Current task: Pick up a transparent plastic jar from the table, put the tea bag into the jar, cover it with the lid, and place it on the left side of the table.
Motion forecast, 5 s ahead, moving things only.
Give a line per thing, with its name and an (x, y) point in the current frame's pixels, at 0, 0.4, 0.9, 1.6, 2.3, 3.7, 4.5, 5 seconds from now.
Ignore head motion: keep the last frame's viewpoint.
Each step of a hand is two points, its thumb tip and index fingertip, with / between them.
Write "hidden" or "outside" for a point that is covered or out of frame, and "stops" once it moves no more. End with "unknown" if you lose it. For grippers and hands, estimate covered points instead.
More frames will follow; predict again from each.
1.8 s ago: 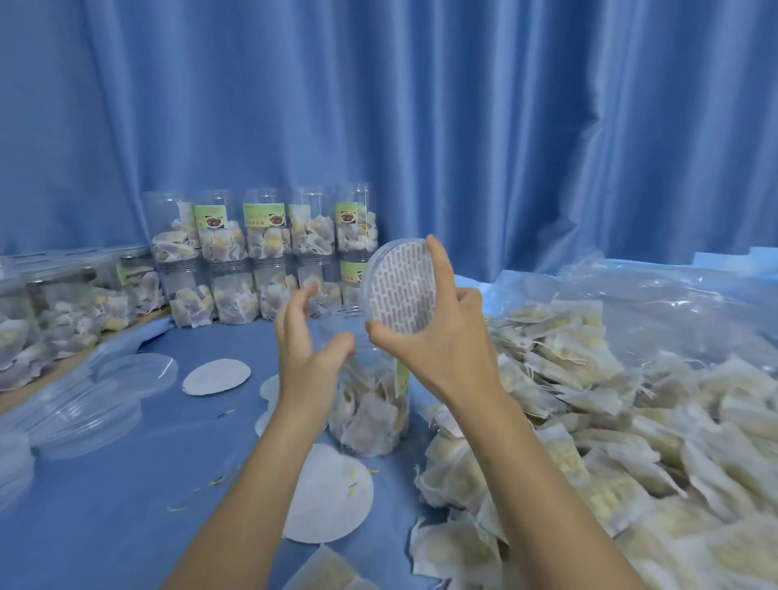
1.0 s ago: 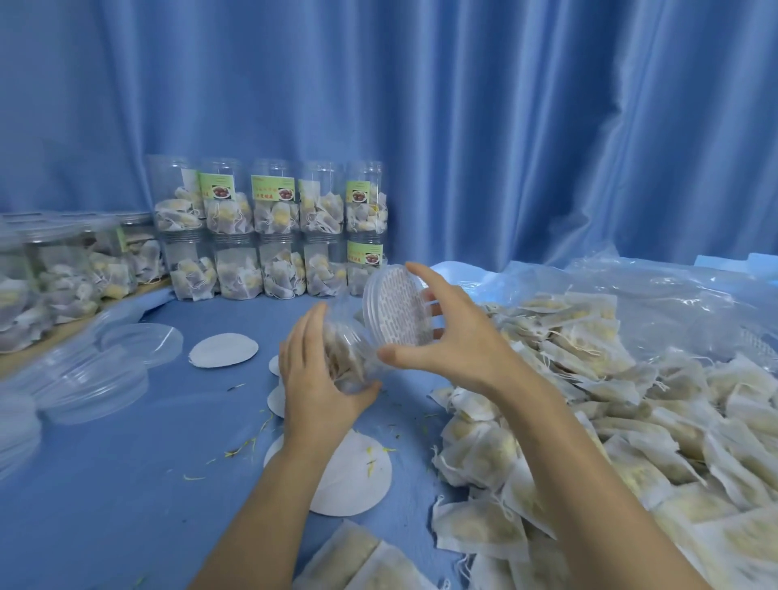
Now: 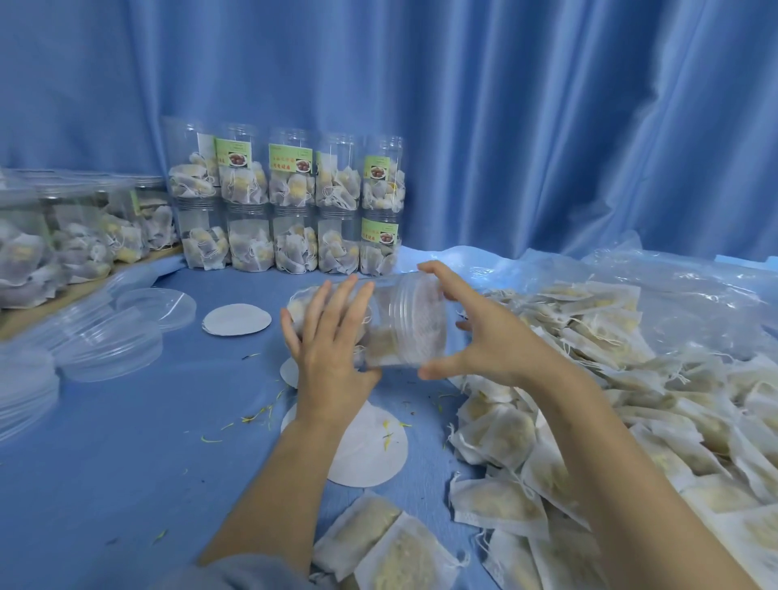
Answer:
clear plastic jar with green label: (362, 322) (370, 335) (369, 331) (365, 317) (372, 332) (294, 313) outside outside
clear lid with printed liner: (421, 319) (428, 338) (424, 330) (428, 318) (417, 318) (287, 211) outside outside
left hand: (370, 368)/(366, 283) (375, 378)/(388, 293) (385, 373)/(372, 292) (369, 348)/(378, 279) (407, 353)/(375, 285) (328, 313)/(281, 238) outside unknown
right hand: (414, 375)/(414, 271) (410, 312)/(446, 319) (399, 382)/(409, 277) (387, 296)/(418, 263) (380, 370)/(398, 270) (303, 247)/(321, 174) unknown

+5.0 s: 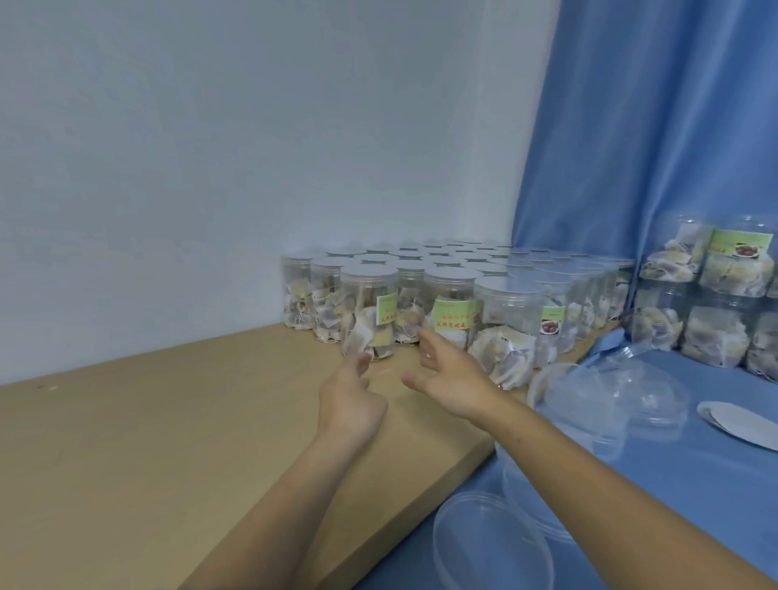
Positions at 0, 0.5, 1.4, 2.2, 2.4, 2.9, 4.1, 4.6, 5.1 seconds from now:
left hand: (369, 400)/(368, 353) (655, 339)/(658, 313) outside outside outside outside outside outside outside
right hand: (395, 376)/(413, 323) (645, 325)/(632, 311) outside outside outside outside outside outside outside

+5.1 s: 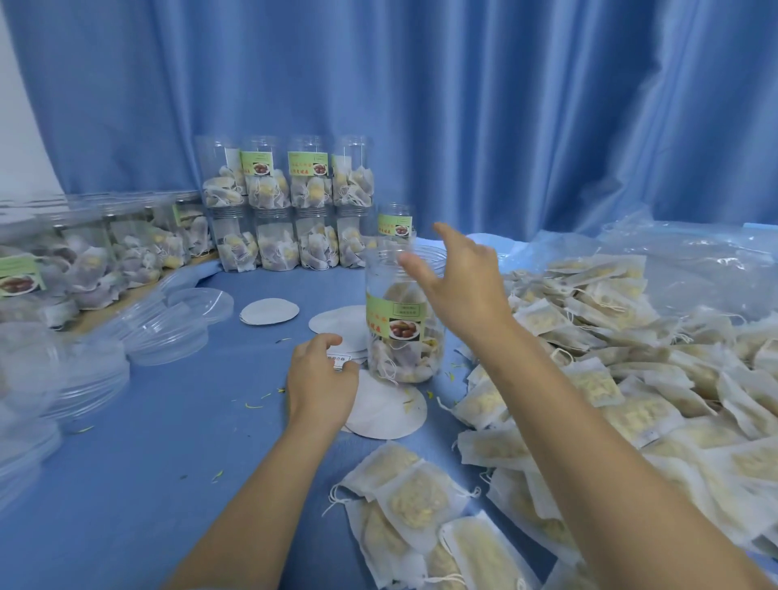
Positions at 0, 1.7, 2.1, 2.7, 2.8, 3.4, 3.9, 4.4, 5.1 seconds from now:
clear plastic jar with green label: (405, 314) (405, 314) (405, 314) (405, 314) (405, 314) (405, 314) (405, 314) (388, 310) (404, 317)
clear round plastic lid: hidden hidden hidden (178, 293) (215, 290) (353, 236) (441, 233) (369, 237) (391, 252)
round white seal liner: hidden hidden hidden (167, 294) (225, 294) (353, 238) (441, 234) (369, 234) (391, 247)
right hand: (407, 254)/(424, 234) (208, 289)/(176, 280) (121, 325)/(126, 301) (242, 292)/(243, 293) (277, 280)/(277, 285) (362, 258)/(381, 185) (393, 260)/(433, 187) (353, 257)/(354, 220) (367, 297)/(371, 232)

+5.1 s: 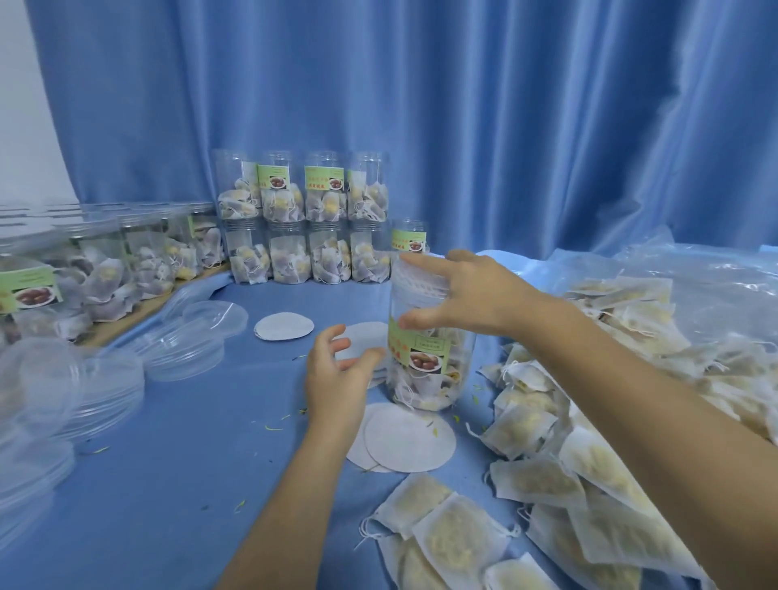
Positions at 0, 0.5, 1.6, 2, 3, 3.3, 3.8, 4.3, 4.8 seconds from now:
clear plastic jar with green label: (432, 338) (436, 350) (419, 315) (398, 293) outside outside outside hidden hidden
clear round plastic lid: (432, 275) (460, 302) (455, 255) (426, 207) outside outside outside hidden hidden
round white seal liner: (432, 270) (459, 298) (456, 249) (428, 198) outside outside outside hidden hidden
left hand: (378, 347)/(352, 322) (390, 348)/(382, 351) (332, 325)/(394, 332) (294, 283)/(317, 298) outside outside outside/(1, 278) (429, 238)/(428, 228) (374, 240)/(380, 231)
right hand: (395, 317)/(398, 250) (411, 336)/(408, 262) (392, 367)/(414, 305) (365, 316)/(420, 260) outside outside outside (430, 219)/(418, 227) (403, 240)/(409, 234)

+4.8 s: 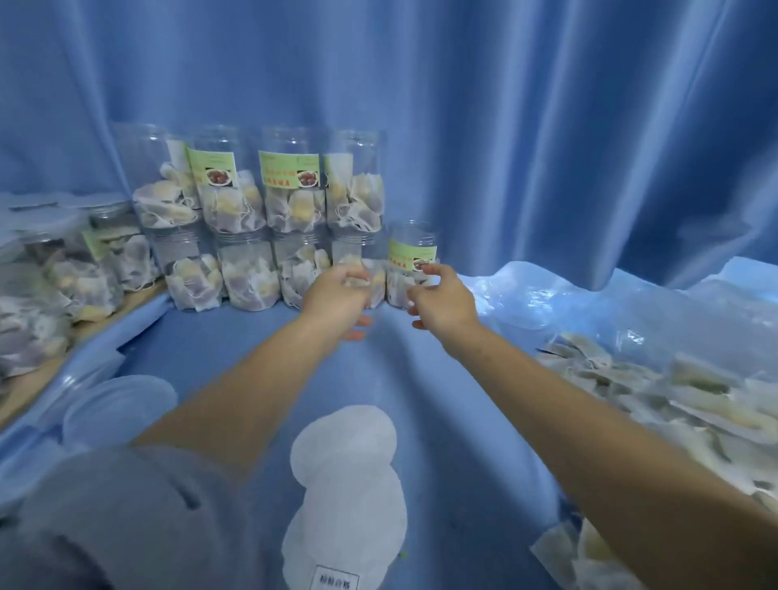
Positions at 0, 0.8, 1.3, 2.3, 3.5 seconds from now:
clear plastic jar with green label: (412, 262) (430, 301) (426, 446) outside outside
left hand: (364, 292)/(373, 275) (365, 323)/(375, 289) outside/(392, 438) outside outside
right hand: (409, 286)/(417, 268) (431, 280)/(437, 277) (460, 520)/(496, 480) outside outside

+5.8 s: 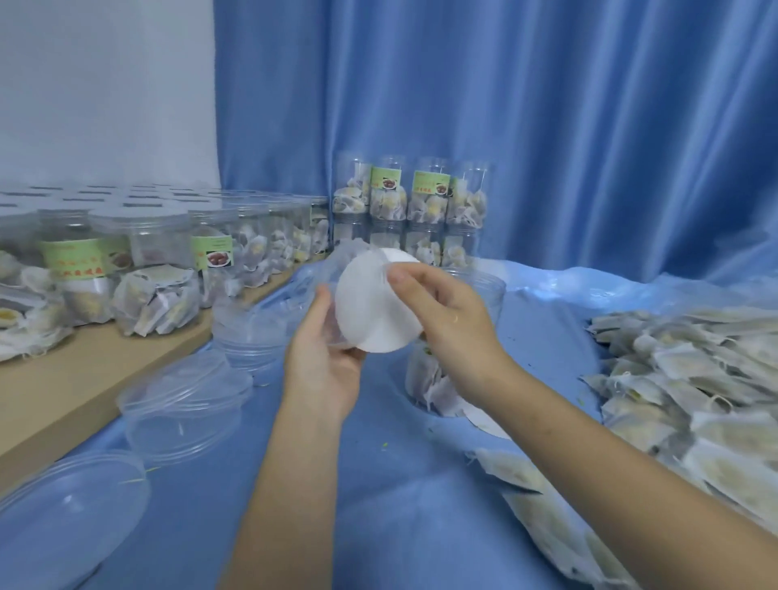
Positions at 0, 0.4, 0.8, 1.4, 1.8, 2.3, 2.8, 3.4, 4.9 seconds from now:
clear plastic jar with green label: (456, 347) (456, 347) (456, 347) (456, 347) (456, 347) (452, 344) (467, 315) (444, 316) (38, 291)
clear round plastic lid: (346, 292) (390, 297) (428, 316) (431, 322) (475, 255) (452, 286) (521, 275) (474, 281) (43, 229)
round white seal liner: (379, 300) (408, 323) (428, 319) (427, 322) (475, 255) (452, 280) (523, 274) (476, 277) (49, 225)
left hand: (329, 287)/(350, 293) (391, 309)/(433, 306) (409, 309)/(460, 322) (435, 312)/(415, 300) (409, 292)/(417, 290) (400, 340)/(400, 349) (417, 310)/(413, 310) (387, 315)/(396, 320) (52, 335)/(11, 319)
right hand: (387, 272)/(379, 269) (416, 315)/(424, 291) (431, 308)/(411, 324) (397, 366)/(436, 275) (436, 274)/(455, 219) (423, 338)/(423, 261) (499, 286)/(497, 233) (492, 289)/(516, 261) (22, 274)/(103, 249)

